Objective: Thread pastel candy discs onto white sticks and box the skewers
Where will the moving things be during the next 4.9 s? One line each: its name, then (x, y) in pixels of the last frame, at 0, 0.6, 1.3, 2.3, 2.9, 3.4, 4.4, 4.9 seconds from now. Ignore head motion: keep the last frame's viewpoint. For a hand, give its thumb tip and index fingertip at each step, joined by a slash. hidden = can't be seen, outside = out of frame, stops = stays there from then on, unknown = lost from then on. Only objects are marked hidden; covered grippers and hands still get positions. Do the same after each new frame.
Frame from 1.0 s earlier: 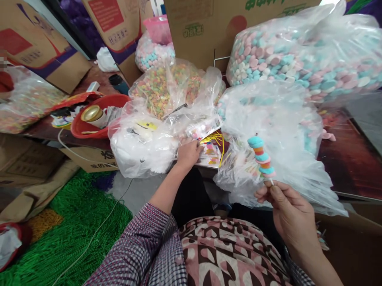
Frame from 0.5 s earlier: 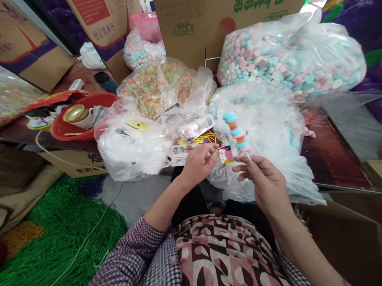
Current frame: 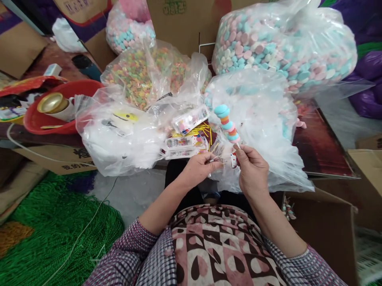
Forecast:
pastel candy skewer: (228, 126) (224, 130) (227, 126) (222, 127) (227, 124) (237, 123) (239, 130) (246, 131)
clear printed candy wrapper: (224, 160) (223, 159) (222, 161) (219, 159) (219, 161) (218, 159) stops
left hand: (224, 162)/(218, 163) (221, 156)/(220, 159) (227, 157)/(219, 167) (223, 156)/(217, 164) (230, 164)/(224, 163) (221, 153)/(214, 162) (220, 155)/(218, 161) (218, 155)/(217, 156)
right hand: (235, 148)/(234, 146) (232, 152)/(230, 150) (233, 152)/(231, 149) (228, 155)/(226, 152) (229, 152)/(227, 152) (236, 152)/(233, 151) (227, 154)/(223, 156) (225, 157)/(226, 157)

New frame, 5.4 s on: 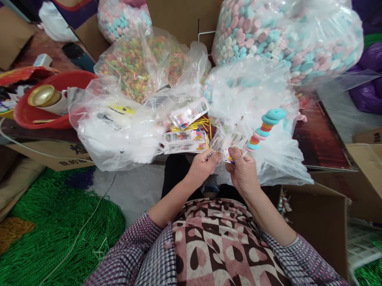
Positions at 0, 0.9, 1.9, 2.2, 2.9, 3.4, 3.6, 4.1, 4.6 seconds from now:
pastel candy skewer: (263, 131) (236, 132) (266, 124) (264, 126) (242, 156) (245, 156) (249, 155) (256, 134) (249, 123)
clear printed candy wrapper: (221, 155) (219, 153) (218, 150) (200, 143) (205, 145) (205, 147) (205, 147) (219, 154) (225, 160)
left hand: (221, 151)/(217, 163) (222, 152)/(214, 161) (202, 140)/(198, 151) (185, 135)/(185, 153) (189, 136)/(189, 154) (192, 139)/(188, 151) (191, 138)/(187, 152) (202, 144)/(198, 155) (213, 151)/(210, 161)
right hand: (231, 146)/(235, 160) (223, 156)/(226, 160) (240, 150)/(239, 159) (265, 158)/(256, 157) (262, 176)/(252, 177) (271, 174)/(264, 169) (268, 173)/(261, 171) (258, 161)/(254, 163) (241, 155)/(238, 154)

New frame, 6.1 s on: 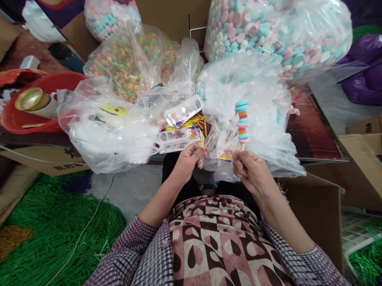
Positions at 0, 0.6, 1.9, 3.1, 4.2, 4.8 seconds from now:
pastel candy skewer: (243, 122) (242, 154) (227, 149) (206, 133) (214, 133) (212, 130)
clear printed candy wrapper: (217, 154) (207, 146) (215, 137) (203, 129) (213, 132) (211, 129)
left hand: (206, 147)/(200, 154) (198, 142)/(194, 149) (185, 132)/(208, 125) (220, 127)/(219, 130) (230, 156)/(222, 167) (232, 139)/(233, 136)
right hand: (239, 149)/(236, 160) (253, 175)/(246, 182) (245, 166)/(241, 165) (225, 163)/(221, 162) (233, 160)/(224, 147) (226, 163)/(218, 160)

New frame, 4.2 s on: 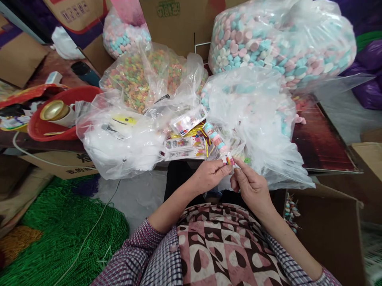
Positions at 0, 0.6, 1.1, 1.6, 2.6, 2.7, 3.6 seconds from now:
pastel candy skewer: (218, 143) (215, 141) (227, 147) (247, 151) (184, 131) stops
clear printed candy wrapper: (217, 141) (215, 139) (227, 145) (249, 151) (184, 130) stops
left hand: (233, 166)/(226, 177) (235, 150)/(236, 146) (243, 167)/(242, 177) (238, 165)/(230, 168) (188, 137)/(192, 148) stops
right hand: (236, 170)/(228, 156) (230, 173)/(222, 169) (262, 158)/(250, 148) (235, 154)/(239, 149) (210, 139)/(211, 139) (213, 137)/(213, 136) (212, 144)/(212, 144)

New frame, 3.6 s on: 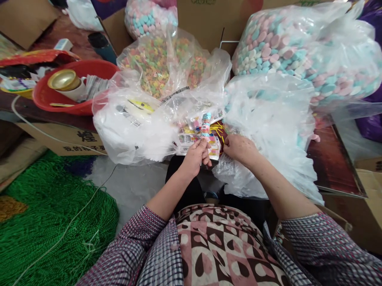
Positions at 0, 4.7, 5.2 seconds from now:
pastel candy skewer: (205, 129) (241, 139) (240, 140)
clear printed candy wrapper: (205, 127) (241, 138) (240, 138)
right hand: (225, 145)/(224, 145) (236, 149)/(239, 159) (232, 157)/(235, 162)

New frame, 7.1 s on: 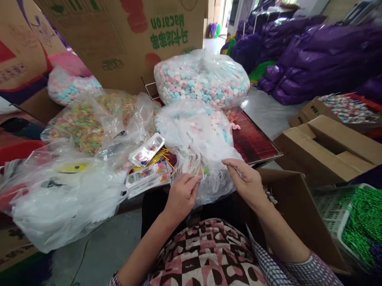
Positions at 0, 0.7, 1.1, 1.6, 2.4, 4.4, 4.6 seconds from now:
loose pink candy pieces: (236, 126) (236, 126) (234, 123) (227, 129) (202, 154) hidden hidden
translucent plastic bag of candy discs and sticks: (198, 147) (198, 147) (198, 147) (198, 147) (196, 147) (206, 152) (205, 150)
left hand: (196, 181)/(202, 176) (191, 171)/(196, 169) (192, 171)/(196, 168) (192, 171)/(197, 168) (202, 150)/(204, 148) (185, 120)/(186, 100) (183, 120)/(183, 98)
right hand: (229, 167)/(222, 164) (208, 153)/(211, 141) (235, 125)/(230, 122) (229, 128)/(225, 127) (203, 154)/(199, 150) (214, 107)/(208, 105) (211, 101)/(204, 99)

